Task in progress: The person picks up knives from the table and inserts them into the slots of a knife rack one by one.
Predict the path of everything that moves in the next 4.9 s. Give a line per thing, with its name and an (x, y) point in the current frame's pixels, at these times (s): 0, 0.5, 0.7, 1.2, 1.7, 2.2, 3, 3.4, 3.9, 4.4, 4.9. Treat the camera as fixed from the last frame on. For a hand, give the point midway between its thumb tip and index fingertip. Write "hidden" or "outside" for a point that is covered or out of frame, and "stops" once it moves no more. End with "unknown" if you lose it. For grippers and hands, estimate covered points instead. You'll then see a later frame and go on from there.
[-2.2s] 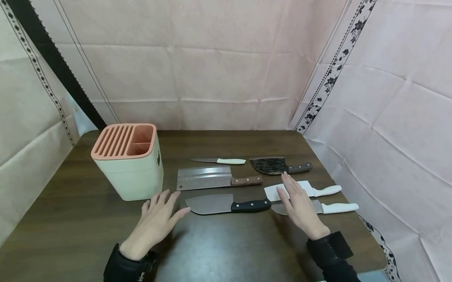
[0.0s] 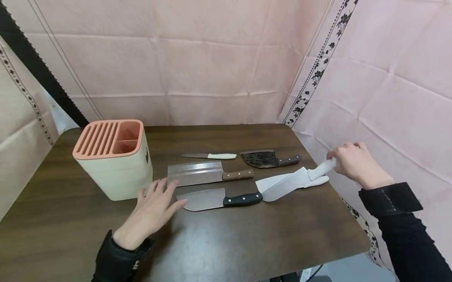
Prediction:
white-handled steel chef's knife: (300, 179) (289, 172) (286, 170) (278, 169) (266, 157) (244, 150) (232, 151) (220, 149) (193, 124) (174, 103) (152, 87)
left hand: (180, 191) (185, 189) (186, 189) (189, 186) (201, 178) (221, 156) (239, 131) (230, 127) (199, 99) (172, 74) (146, 53)
right hand: (332, 162) (313, 153) (308, 152) (293, 144) (279, 128) (256, 113) (240, 112) (239, 109) (246, 130) (254, 127) (252, 132)

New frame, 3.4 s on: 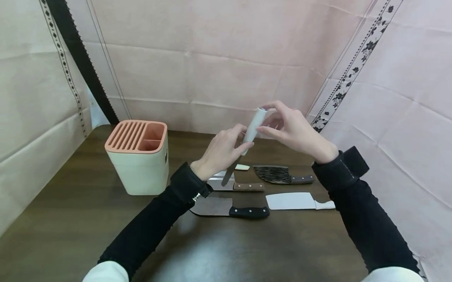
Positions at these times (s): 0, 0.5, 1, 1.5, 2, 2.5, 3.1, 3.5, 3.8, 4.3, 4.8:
white-handled steel chef's knife: (239, 156) (217, 131) (202, 111) (187, 95) (163, 82) (141, 78) (134, 82) (136, 98) (139, 103) (141, 107) (143, 109)
left hand: (249, 137) (223, 108) (202, 85) (182, 66) (156, 49) (135, 46) (130, 53) (132, 78) (136, 92) (139, 104) (141, 108)
right hand: (259, 121) (263, 142) (271, 140) (269, 145) (265, 146) (260, 147) (258, 150) (260, 152) (261, 155) (266, 159) (273, 163)

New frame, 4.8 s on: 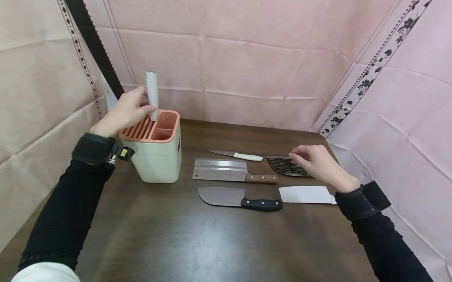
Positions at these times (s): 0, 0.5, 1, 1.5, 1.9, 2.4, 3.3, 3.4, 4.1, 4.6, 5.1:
all-white cleaver: (318, 195) (318, 195) (318, 195) (322, 193) (323, 188) (325, 177) (306, 164) (303, 163) (292, 150) (281, 150) (273, 149)
left hand: (152, 99) (146, 95) (139, 94) (159, 112) (176, 124) (186, 135) (199, 146) (204, 148) (223, 148) (229, 148) (241, 144)
right hand: (289, 158) (308, 165) (346, 192) (345, 196) (349, 190) (356, 170) (319, 147) (316, 144) (307, 121) (294, 121) (284, 113)

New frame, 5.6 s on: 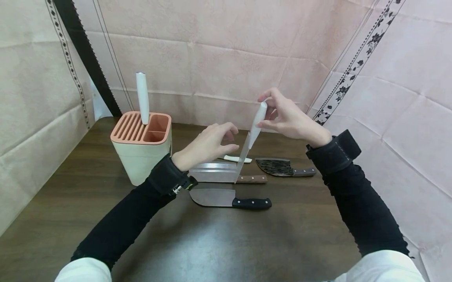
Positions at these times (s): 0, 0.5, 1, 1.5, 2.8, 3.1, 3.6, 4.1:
all-white cleaver: (248, 145) (240, 146) (231, 144) (217, 128) (179, 77) (168, 69) (141, 63) (133, 65)
left hand: (236, 141) (247, 134) (240, 127) (223, 104) (179, 41) (164, 30) (136, 21) (126, 25)
right hand: (258, 113) (249, 117) (247, 113) (250, 135) (251, 150) (251, 151) stops

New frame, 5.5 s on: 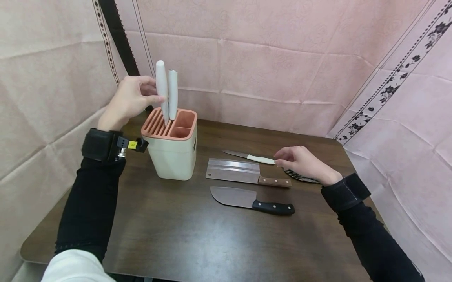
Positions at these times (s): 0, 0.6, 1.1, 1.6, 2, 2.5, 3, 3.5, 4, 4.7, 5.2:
all-white cleaver: (164, 99) (167, 103) (167, 105) (172, 108) stops
dark textured cleaver: (308, 179) (308, 179) (308, 179) (308, 179) (308, 179) (320, 173) (322, 173) (327, 165) (322, 162) (303, 157) (295, 155)
left hand: (162, 92) (165, 105) (164, 107) (165, 106) (161, 113) (163, 118) (166, 118) (172, 120) (181, 123) (210, 135) (225, 141)
right hand: (274, 161) (275, 162) (276, 163) (299, 163) (331, 170) (338, 177) (343, 175) (346, 160) (329, 152) (307, 128) (297, 121)

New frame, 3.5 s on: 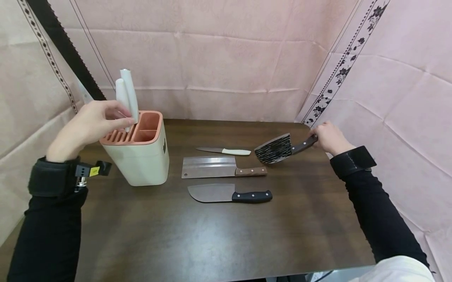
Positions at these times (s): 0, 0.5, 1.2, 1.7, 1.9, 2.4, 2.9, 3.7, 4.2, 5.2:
dark textured cleaver: (285, 148) (275, 144) (256, 141) (246, 140) (242, 141) (234, 142) (227, 143) (212, 144) (189, 124) (138, 83)
left hand: (132, 120) (141, 123) (174, 132) (190, 137) (195, 137) (204, 139) (215, 135) (222, 121) (193, 92) (125, 39)
right hand: (310, 142) (293, 137) (270, 116) (259, 109) (253, 109) (242, 106) (234, 105) (223, 105) (227, 111) (229, 116)

